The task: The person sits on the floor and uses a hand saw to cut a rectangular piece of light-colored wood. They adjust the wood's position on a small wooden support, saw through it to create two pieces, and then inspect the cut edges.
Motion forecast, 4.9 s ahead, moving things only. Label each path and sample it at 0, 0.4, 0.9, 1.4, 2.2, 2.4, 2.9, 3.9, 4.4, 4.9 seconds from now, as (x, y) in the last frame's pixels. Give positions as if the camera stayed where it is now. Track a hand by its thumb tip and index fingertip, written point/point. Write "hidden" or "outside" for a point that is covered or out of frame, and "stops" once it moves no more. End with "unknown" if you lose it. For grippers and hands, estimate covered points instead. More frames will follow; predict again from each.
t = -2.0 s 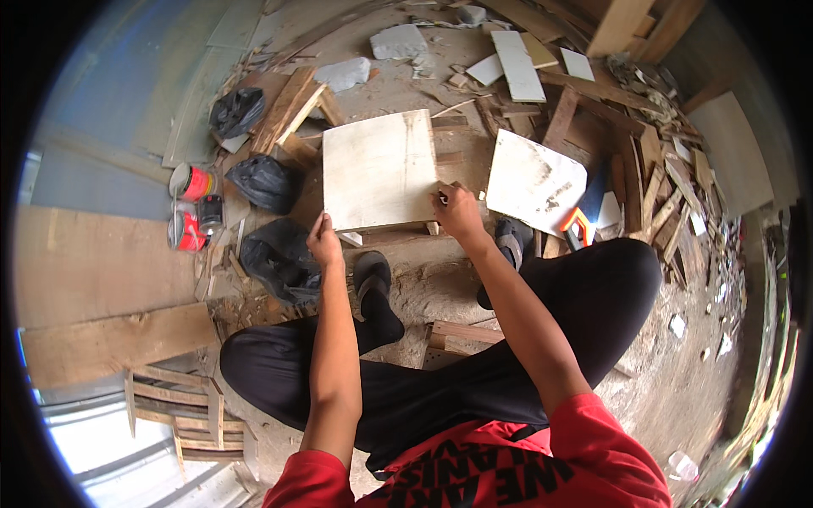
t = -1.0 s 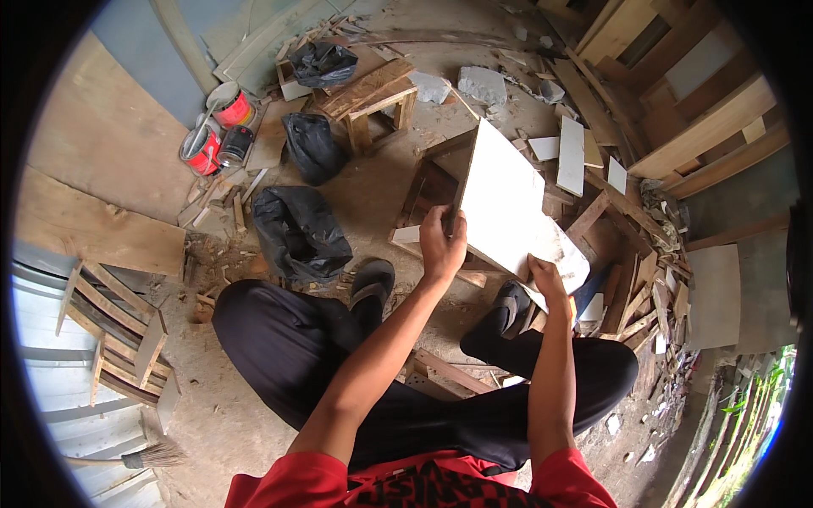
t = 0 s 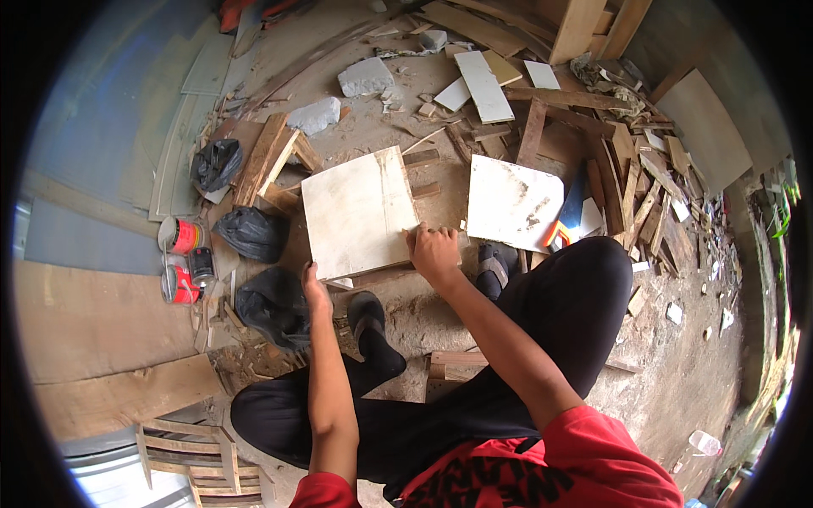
wooden box frame with pale plywood panel: (360, 213) (360, 214) (358, 215) (364, 217) (363, 218) (362, 218) (364, 225) (418, 223) (458, 239) (491, 241)
left hand: (313, 263)/(316, 256) (313, 246)/(307, 243) (315, 248)/(308, 246) (317, 256)/(318, 242) (324, 248)/(322, 252) (326, 247)/(327, 253) (327, 258)/(328, 261) (367, 229)/(355, 253) (422, 243)/(397, 248) (403, 275)/(427, 255)
right hand: (409, 232)/(425, 231) (408, 231)/(418, 234) (415, 233)/(420, 228) (422, 229)/(430, 227) (421, 227)/(430, 227) (413, 235)/(436, 241) (412, 247)/(436, 251) (449, 184)/(482, 127) (490, 223)/(495, 176) (531, 228)/(540, 198)

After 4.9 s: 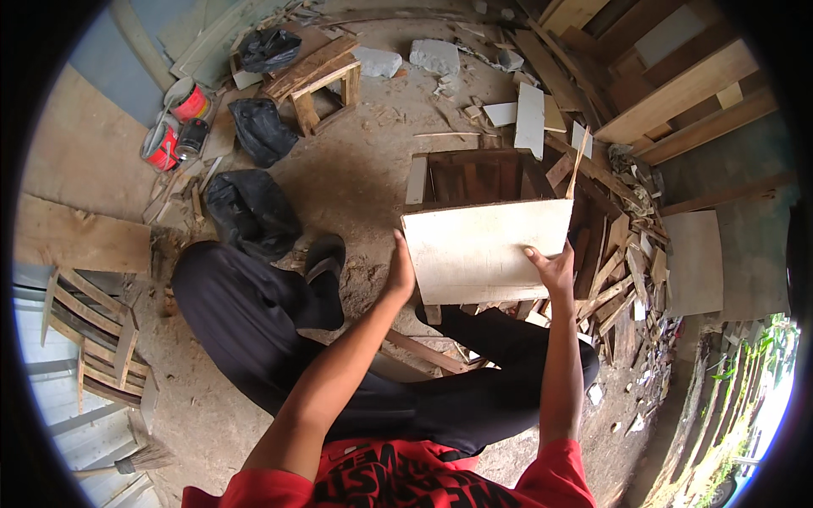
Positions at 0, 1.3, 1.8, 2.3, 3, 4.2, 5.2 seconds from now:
wooden box frame with pale plywood panel: (484, 241) (409, 186) (402, 184) (405, 184) (405, 191) (509, 149) (432, 174)
left hand: (392, 231)/(417, 227) (359, 143)/(353, 166) (347, 170)/(342, 158) (348, 173)/(343, 159) (346, 170)/(342, 193) (371, 148)/(384, 122) (392, 103)/(372, 118)
right hand: (524, 248)/(541, 228) (459, 194)/(466, 202) (454, 194)/(465, 195) (459, 196)/(469, 197) (457, 210)/(452, 225) (515, 243)/(517, 228) (452, 235)/(435, 229)

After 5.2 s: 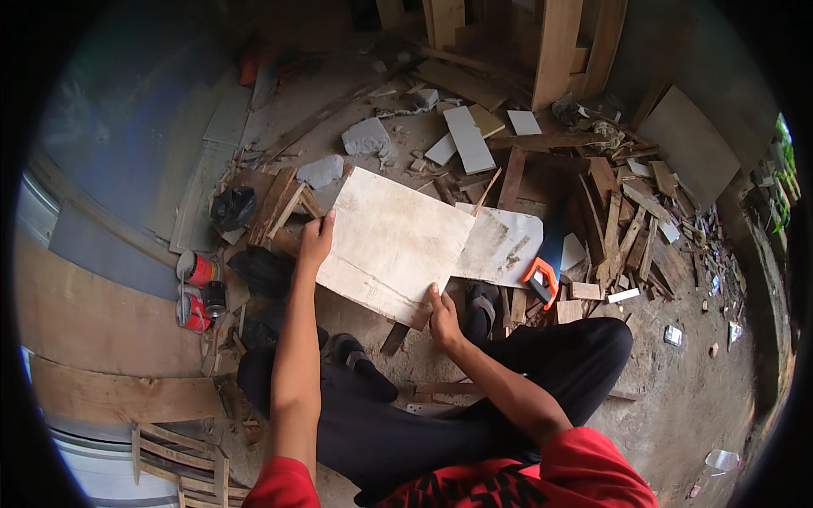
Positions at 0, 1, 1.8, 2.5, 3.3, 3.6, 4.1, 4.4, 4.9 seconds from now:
wooden box frame with pale plywood panel: (395, 246) (391, 250) (389, 248) (385, 251) (379, 254) (388, 256) (388, 262) (383, 253) (390, 258)
hand saw with orange handle: (547, 264) (547, 264) (550, 262) (499, 225) (444, 177) (409, 200) (425, 219) (424, 213) (454, 281)
left hand: (333, 212)/(330, 229) (357, 216)/(350, 205) (386, 241)/(367, 218) (360, 238)/(326, 262) (350, 246)/(325, 266) (352, 253)/(347, 269) (359, 252)/(324, 259) (400, 232)/(380, 212) (404, 233)/(385, 213)
right hand: (435, 285)/(427, 285) (405, 284)/(412, 290) (533, 300)/(540, 285) (509, 262)/(509, 257) (426, 209)/(444, 198) (407, 213)/(413, 204) (423, 236)/(427, 225) (427, 227)/(434, 225) (459, 316)/(469, 332)

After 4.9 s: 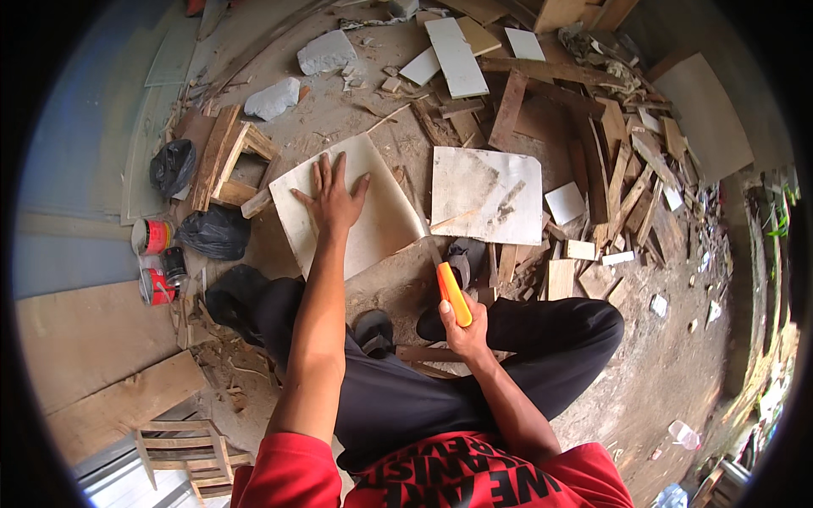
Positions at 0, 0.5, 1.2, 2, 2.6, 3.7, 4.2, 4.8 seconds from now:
hand saw with orange handle: (433, 254) (433, 251) (428, 242) (440, 276) (441, 278) (437, 268) (426, 252) (434, 258)
left hand: (366, 177)/(341, 153) (358, 158)/(349, 136) (356, 144)/(346, 133) (352, 133)/(347, 140) (346, 124)/(343, 139) (349, 134)/(346, 141) stops
right hand: (439, 300)/(451, 315) (436, 322)/(440, 320) (443, 335)/(446, 328) (460, 345)/(460, 344) (470, 347)/(473, 350) (468, 341)/(472, 347) (458, 324)/(459, 328) (469, 335)/(472, 339)

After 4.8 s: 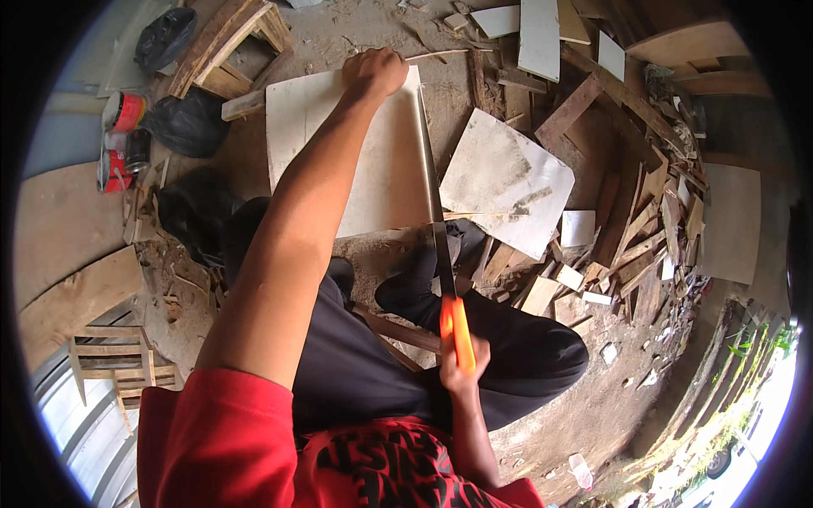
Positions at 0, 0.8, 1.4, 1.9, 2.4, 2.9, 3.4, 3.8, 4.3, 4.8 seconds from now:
hand saw with orange handle: (442, 251) (445, 243) (439, 253) (438, 262) (435, 206) (436, 251) (447, 243) (445, 203) (434, 213) (439, 265)
right hand: (445, 344)/(446, 348) (450, 332)/(449, 337) (444, 339)/(442, 339) (446, 353)/(443, 355) (435, 291)/(437, 294) (436, 336)/(437, 339) (445, 330)/(443, 334) (447, 294)/(448, 306) (436, 299)/(436, 307) (443, 346)/(441, 347)

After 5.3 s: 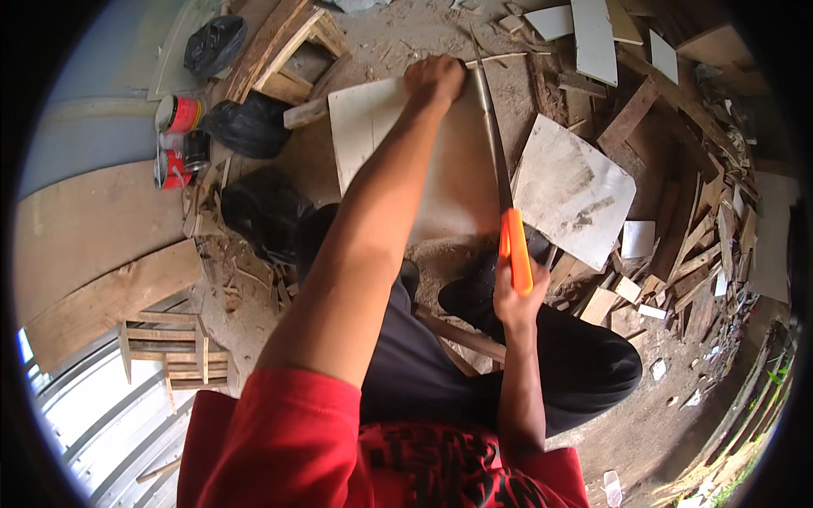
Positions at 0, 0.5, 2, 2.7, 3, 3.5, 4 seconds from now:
hand saw with orange handle: (502, 175) (504, 275) (503, 199) (502, 175) (500, 180) (500, 195) (506, 213)
left hand: (452, 63)/(447, 69) (443, 61)/(432, 68) (444, 64)/(437, 65) (441, 68)/(434, 69) (440, 69)/(436, 71) (440, 63)/(434, 72) (437, 60)/(429, 70)
right hand: (508, 262)/(503, 270) (503, 342)/(504, 345) (504, 287)/(504, 290) (507, 263)/(508, 272) (509, 266)/(508, 276) (507, 282)/(508, 291) (510, 293)/(510, 293)

